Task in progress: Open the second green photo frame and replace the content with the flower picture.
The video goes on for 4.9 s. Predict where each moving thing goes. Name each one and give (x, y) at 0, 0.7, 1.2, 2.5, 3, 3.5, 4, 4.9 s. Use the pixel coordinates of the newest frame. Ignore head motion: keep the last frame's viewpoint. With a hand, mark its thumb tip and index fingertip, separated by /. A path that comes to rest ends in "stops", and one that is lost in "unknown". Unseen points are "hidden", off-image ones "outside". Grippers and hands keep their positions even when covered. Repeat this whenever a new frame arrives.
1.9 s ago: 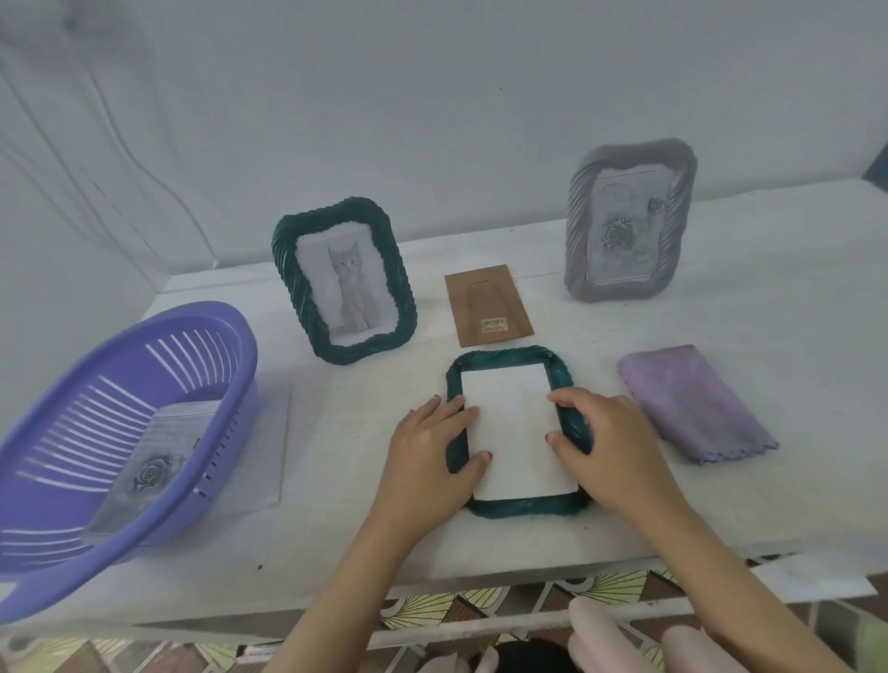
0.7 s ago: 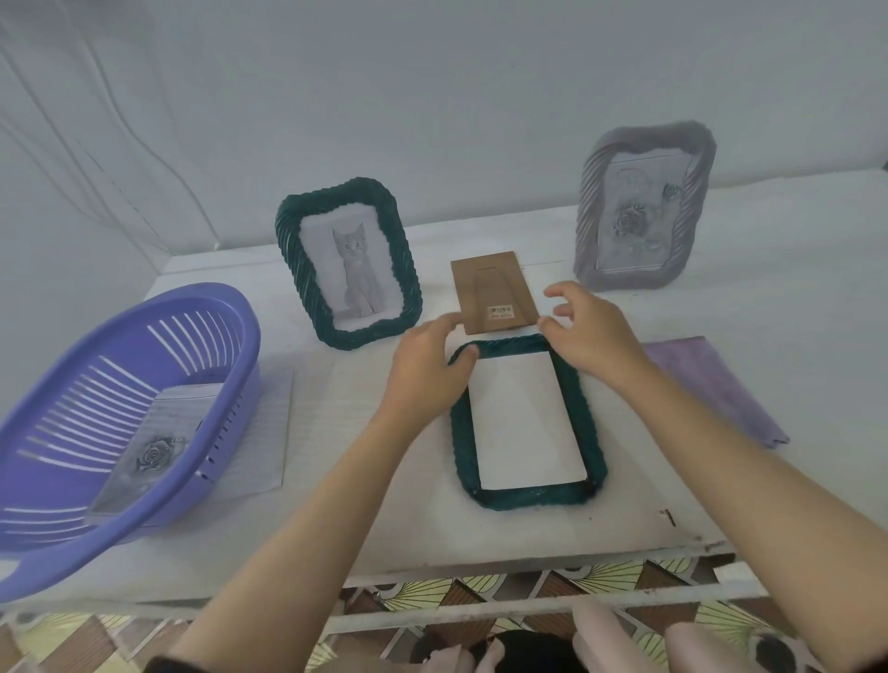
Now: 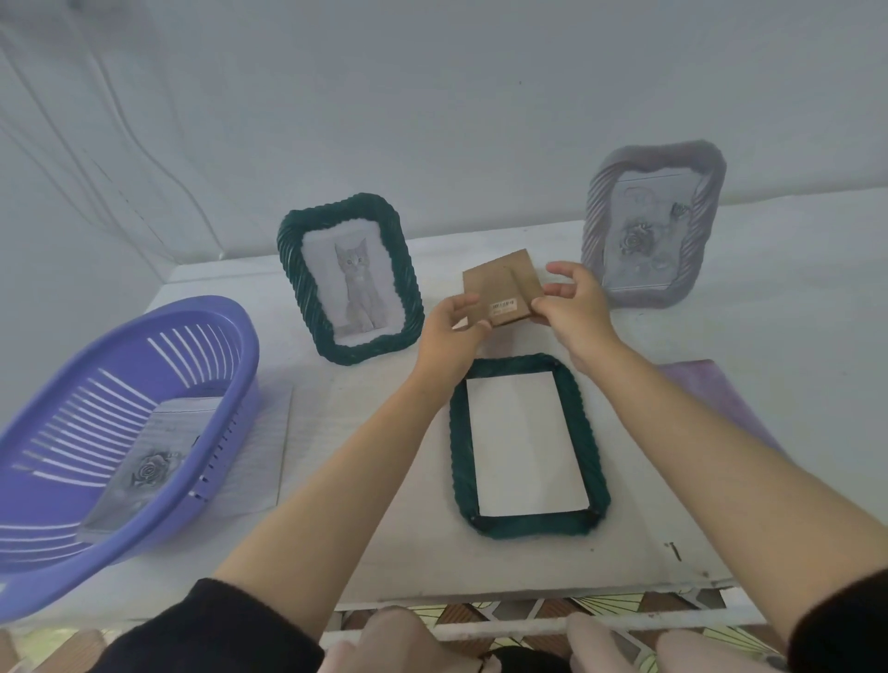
brown cardboard frame backing: (502, 289) (532, 434) (526, 447) stops
left hand: (487, 317)/(477, 295) (479, 451)/(487, 425) (493, 445)/(487, 429) (513, 464)/(501, 394) (518, 482)/(512, 408) (520, 493)/(484, 360) (469, 396)/(468, 358) (471, 403)/(481, 382)
right hand: (536, 303)/(545, 266) (580, 425)/(582, 387) (568, 446)/(568, 407) (568, 446)/(560, 401) (557, 391)/(553, 351) (541, 397)/(543, 350) (542, 396)/(544, 352) (553, 400)/(544, 367)

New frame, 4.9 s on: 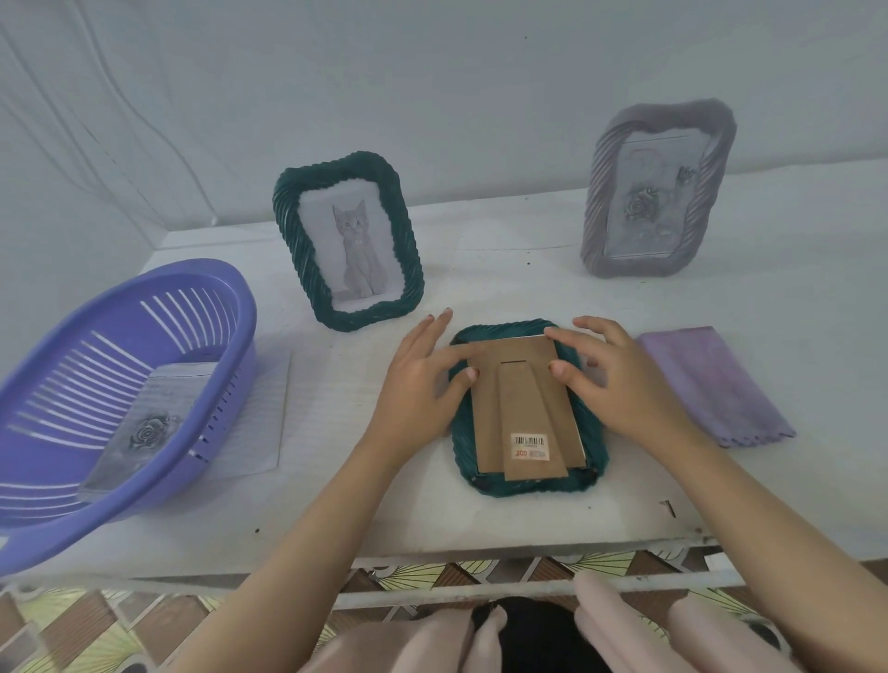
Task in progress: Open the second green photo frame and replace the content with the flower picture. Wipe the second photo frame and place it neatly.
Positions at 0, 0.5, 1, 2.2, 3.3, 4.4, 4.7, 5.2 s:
green photo frame with flower picture: (527, 408) (527, 408) (527, 408) (526, 408) (480, 388) (523, 405) stops
purple cloth: (716, 386) (716, 386) (716, 386) (716, 386) (716, 386) (688, 353) (618, 342) (512, 391)
left hand: (471, 367)/(481, 347) (490, 472)/(497, 439) (491, 478)/(501, 437) (510, 474)/(502, 425) (425, 349)/(417, 306) (507, 476)/(472, 357) (509, 479)/(472, 359) (506, 483)/(469, 361)
right hand: (553, 364)/(545, 332) (595, 483)/(575, 441) (583, 480)/(566, 448) (571, 448)/(575, 391) (551, 395)/(550, 354) (689, 368)/(678, 352) (626, 335)/(607, 312) (508, 416)/(496, 376)

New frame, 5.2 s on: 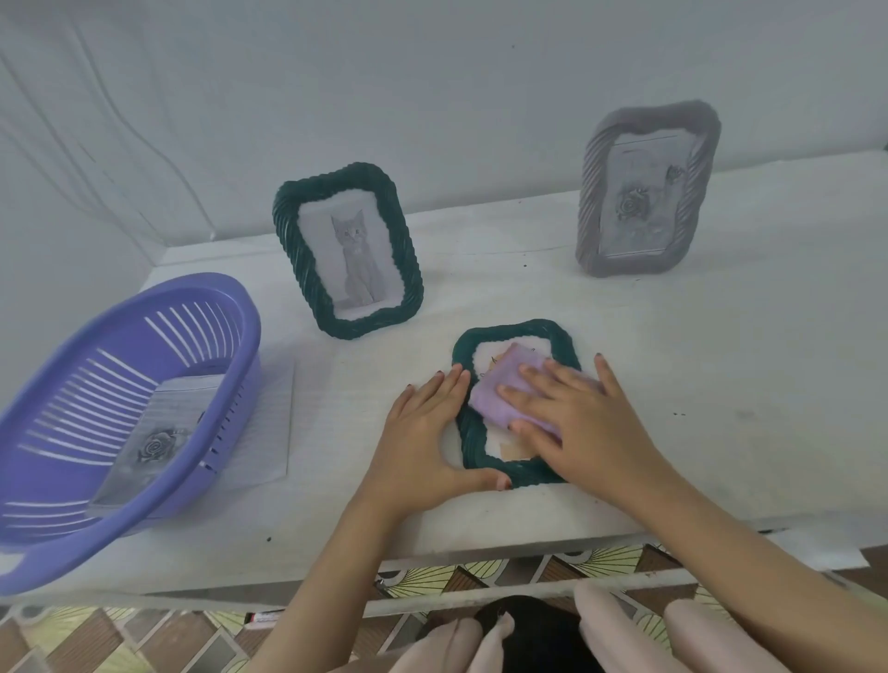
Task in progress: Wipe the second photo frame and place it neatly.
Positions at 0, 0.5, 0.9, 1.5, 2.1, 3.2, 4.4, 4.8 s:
green photo frame with flower picture: (524, 404) (524, 404) (524, 404) (524, 404) (524, 404) (527, 385) (527, 272) (507, 206)
purple cloth: (516, 390) (548, 417) (515, 368) (519, 378) (583, 361) (680, 375) stops
left hand: (514, 481)/(472, 363) (512, 482)/(469, 362) (511, 480)/(470, 363) (513, 481)/(471, 363) (511, 482)/(470, 362) (461, 400)/(429, 336) (455, 251)/(446, 189) (444, 209)/(429, 160)
right hand: (513, 414)/(499, 377) (554, 448)/(514, 417) (509, 392)/(481, 361) (509, 400)/(487, 371) (586, 376)/(572, 349) (589, 395)/(605, 321) (623, 209)/(651, 172) (579, 133)/(599, 95)

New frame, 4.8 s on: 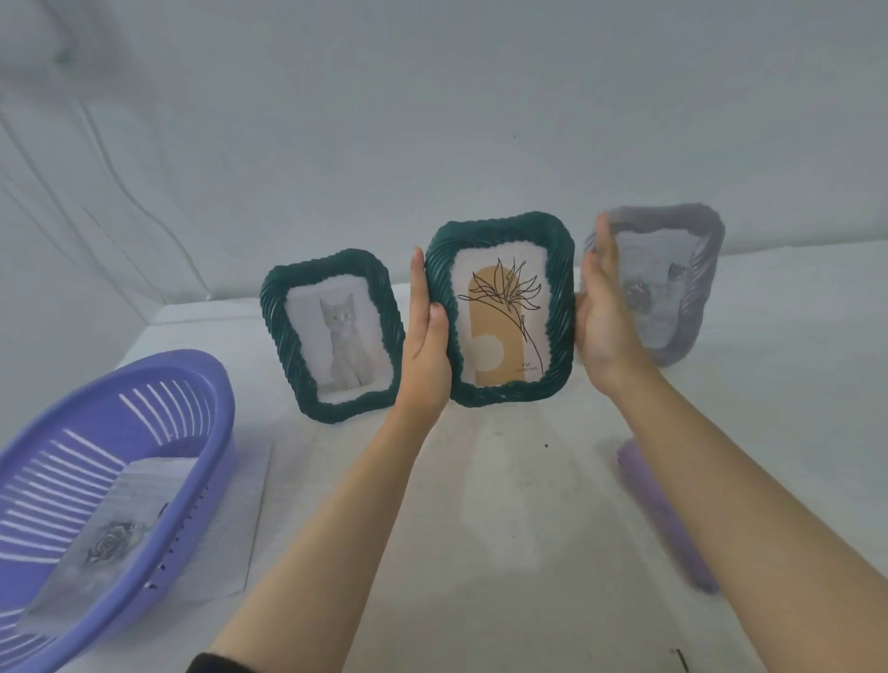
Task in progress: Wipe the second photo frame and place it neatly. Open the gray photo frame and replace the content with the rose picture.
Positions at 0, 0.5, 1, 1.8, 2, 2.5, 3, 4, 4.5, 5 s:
gray photo frame: (656, 284) (656, 284) (656, 284) (656, 284) (656, 284) (656, 284) (656, 293) (580, 435) (540, 476) (518, 517)
brown cardboard frame backing: hidden hidden hidden hidden hidden hidden hidden (616, 527) (540, 472) (513, 514)
left hand: (434, 306)/(421, 256) (434, 315)/(422, 275) (427, 323)/(426, 289) (418, 298)/(438, 287) (420, 305)/(437, 286) (570, 366)/(567, 323) (624, 329)/(587, 270) (589, 525)/(594, 449) (450, 492)/(421, 440) (428, 517)/(399, 467)
right hand: (575, 247)/(597, 204) (558, 276)/(566, 238) (550, 325)/(569, 274) (555, 282)/(545, 258) (554, 289)/(550, 256) (685, 320)/(683, 286) (716, 309)/(733, 262) (612, 438)/(662, 375) (614, 458)/(628, 406) (584, 492)/(612, 425)

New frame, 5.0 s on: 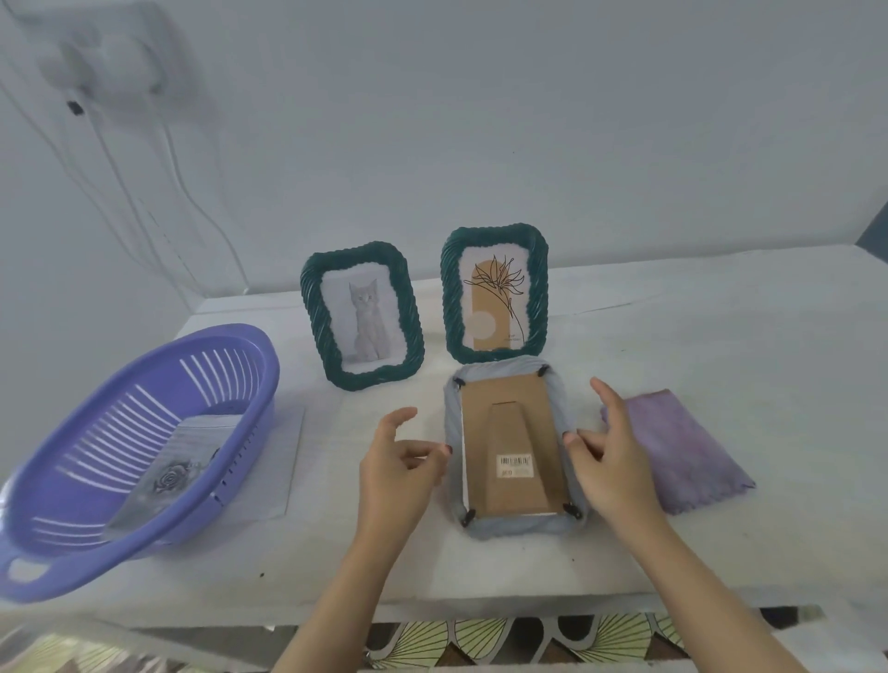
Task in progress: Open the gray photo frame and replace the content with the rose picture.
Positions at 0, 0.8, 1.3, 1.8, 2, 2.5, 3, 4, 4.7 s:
gray photo frame: (515, 447) (503, 467) stops
brown cardboard frame backing: (511, 445) (502, 467) (502, 467) (502, 467) (502, 467) (502, 467) (502, 467) (501, 470) (500, 462)
left hand: (441, 447)/(417, 409) (494, 474)/(467, 403) (504, 503)/(460, 398) (502, 504)/(452, 395) (499, 507)/(454, 395) (501, 494)/(470, 403) (483, 561)/(473, 505) (475, 528)/(458, 465) (473, 522)/(461, 471)
right hand: (570, 430)/(593, 375) (524, 464)/(539, 394) (515, 494)/(524, 397) (518, 485)/(526, 384) (515, 488)/(523, 383) (520, 492)/(522, 403) (557, 547)/(542, 505) (544, 509)/(539, 464) (539, 496)/(539, 454)

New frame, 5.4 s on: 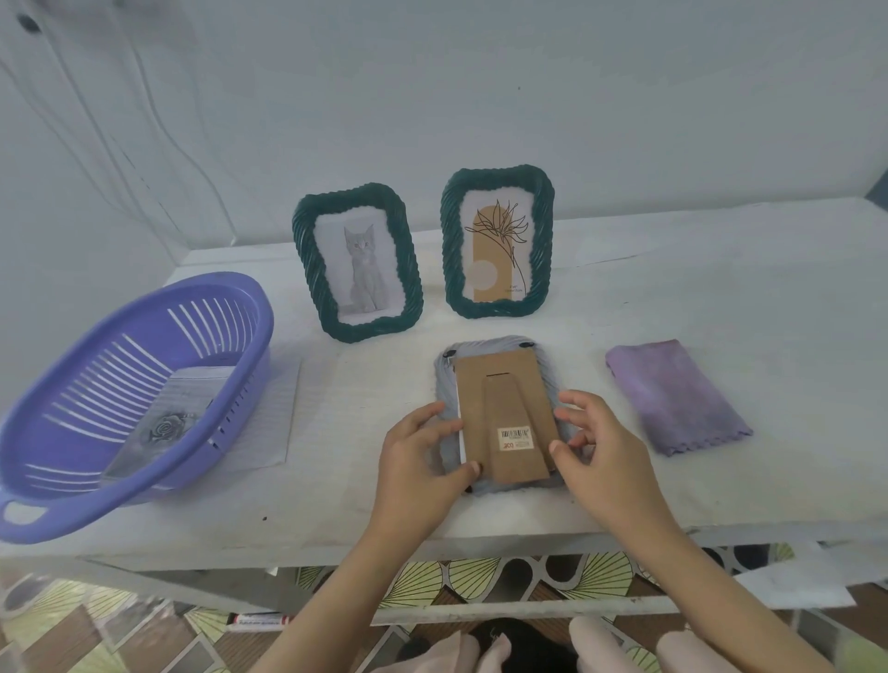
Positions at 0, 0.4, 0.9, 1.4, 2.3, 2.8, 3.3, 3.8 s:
brown cardboard frame backing: (506, 415) (507, 411) (507, 397) (390, 394) (363, 412) stops
left hand: (475, 461)/(464, 416) (468, 454)/(465, 411) (460, 447)/(476, 398) (390, 434)/(365, 391) (475, 470)/(458, 396) (478, 476)/(459, 402) stops
right hand: (553, 439)/(554, 392) (545, 435)/(550, 389) (540, 430)/(552, 380) (424, 415)/(426, 376) (520, 413)/(535, 375) (536, 414)/(533, 387) (535, 415)/(540, 387) (541, 405)/(543, 384)

